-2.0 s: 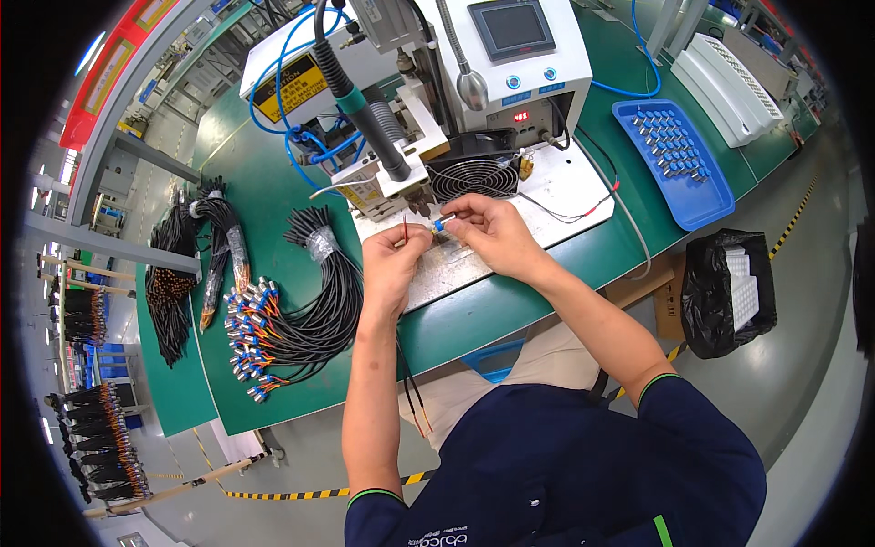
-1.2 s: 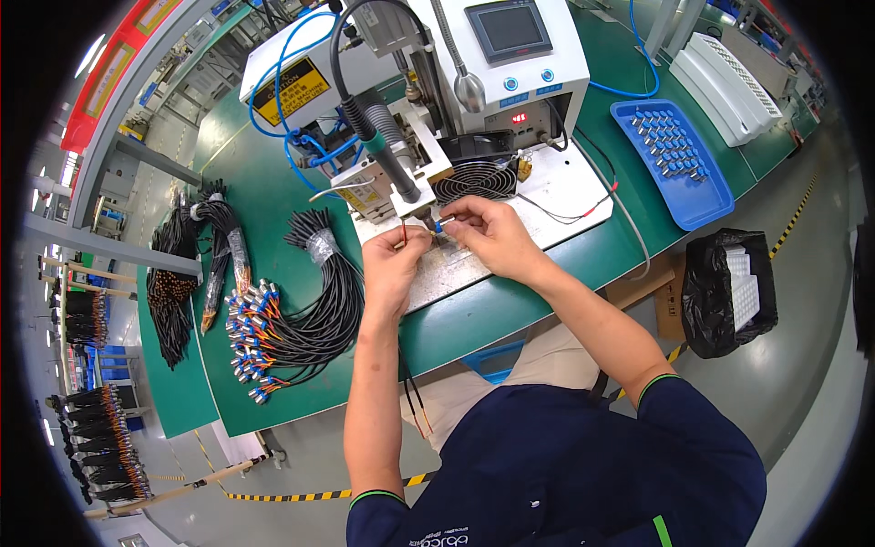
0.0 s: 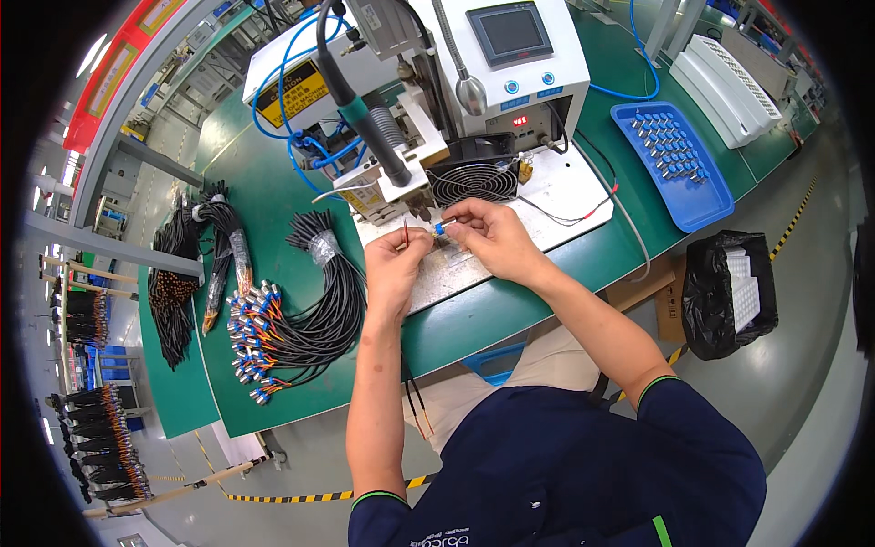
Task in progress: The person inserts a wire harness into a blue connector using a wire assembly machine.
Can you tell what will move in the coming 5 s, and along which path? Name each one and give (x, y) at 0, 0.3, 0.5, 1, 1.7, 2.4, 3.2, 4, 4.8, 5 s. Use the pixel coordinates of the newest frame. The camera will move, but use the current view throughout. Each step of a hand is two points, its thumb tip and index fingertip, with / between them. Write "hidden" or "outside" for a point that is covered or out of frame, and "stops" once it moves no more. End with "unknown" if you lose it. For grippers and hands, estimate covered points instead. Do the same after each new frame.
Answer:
left hand: (427, 241)/(428, 239) (425, 240)/(429, 240) (419, 233)/(419, 230) (391, 235)/(398, 236) (400, 237)/(401, 238) (421, 244)/(423, 248) stops

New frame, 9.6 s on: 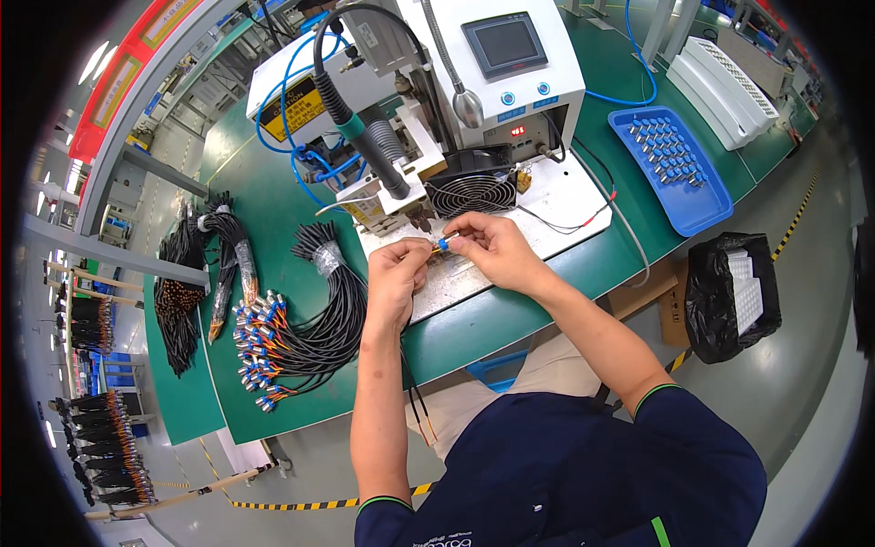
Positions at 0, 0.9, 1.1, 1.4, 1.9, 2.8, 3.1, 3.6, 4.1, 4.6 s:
blue and silver connector: (444, 245) (449, 284) (450, 295) (253, 278) hidden hidden hidden hidden hidden hidden
black cable with coloured wire ends: (427, 254) (432, 307) (431, 313) (275, 312) hidden hidden hidden hidden hidden hidden
black cable with coloured wire ends: (417, 390) (417, 390) (417, 390) (417, 390) (408, 374) (454, 330) (455, 315) (448, 312) (430, 306) (389, 300)
left hand: (424, 249)/(431, 250) (424, 299)/(437, 301) (425, 318)/(432, 330) (249, 320)/(262, 323) (404, 374)/(397, 366) (481, 338)/(481, 315) (466, 310)/(477, 307) (445, 293)/(459, 298) (440, 302)/(441, 301) (395, 294)/(395, 293)

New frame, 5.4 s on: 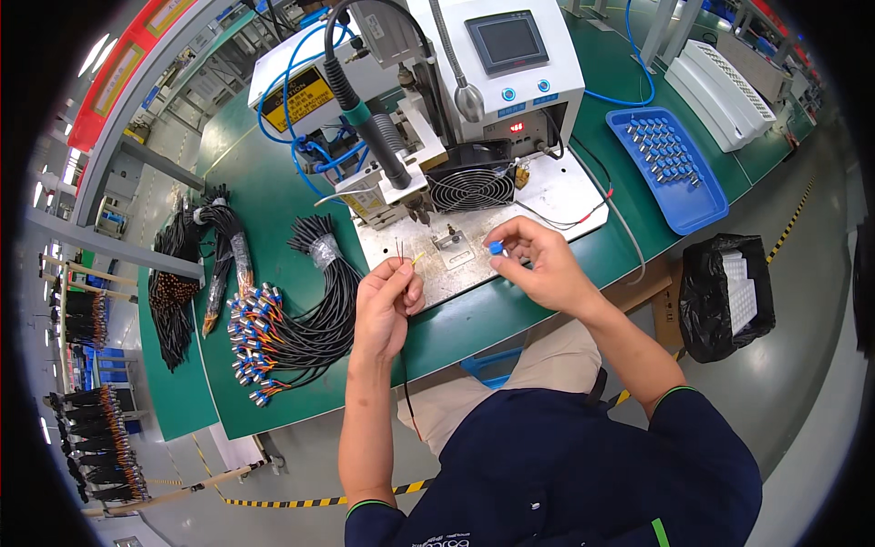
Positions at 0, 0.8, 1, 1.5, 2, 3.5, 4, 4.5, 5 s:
blue and silver connector: (498, 249) (473, 238) (464, 239) (444, 230) stops
black cable with coloured wire ends: (403, 273) (406, 258) (411, 256) (410, 247) stops
left hand: (402, 265)/(409, 270) (413, 253)/(418, 254) (421, 254)/(425, 257) (416, 245)/(420, 245) stops
right hand: (492, 267)/(489, 248) (471, 251)/(470, 235) (466, 244)/(460, 231) (448, 240)/(440, 225) stops

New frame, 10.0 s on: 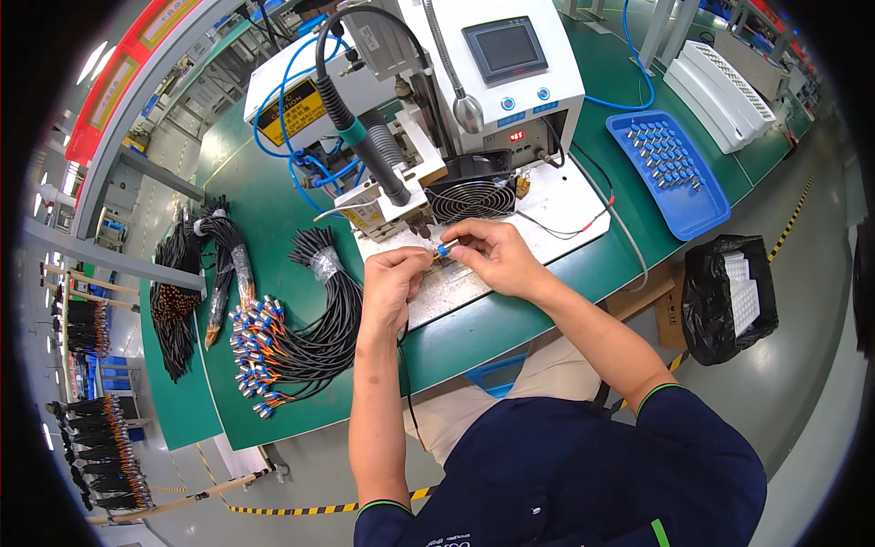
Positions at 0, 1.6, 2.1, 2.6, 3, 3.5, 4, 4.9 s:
blue and silver connector: (446, 249) (445, 249) (445, 249) (445, 248) (447, 259) (453, 291) hidden hidden
black cable with coloured wire ends: (425, 260) hidden (424, 259) (425, 258) (427, 269) (433, 306) hidden hidden
black cable with coloured wire ends: (409, 395) (409, 395) (409, 395) (409, 395) (409, 395) (409, 395) (409, 395) (455, 353)
right hand: (453, 255)/(442, 242) (454, 255)/(443, 242) (454, 255)/(443, 242) (454, 253)/(443, 242) (458, 262)/(446, 248) (462, 295)/(447, 279) (482, 324)/(474, 303) (691, 188)/(706, 175)

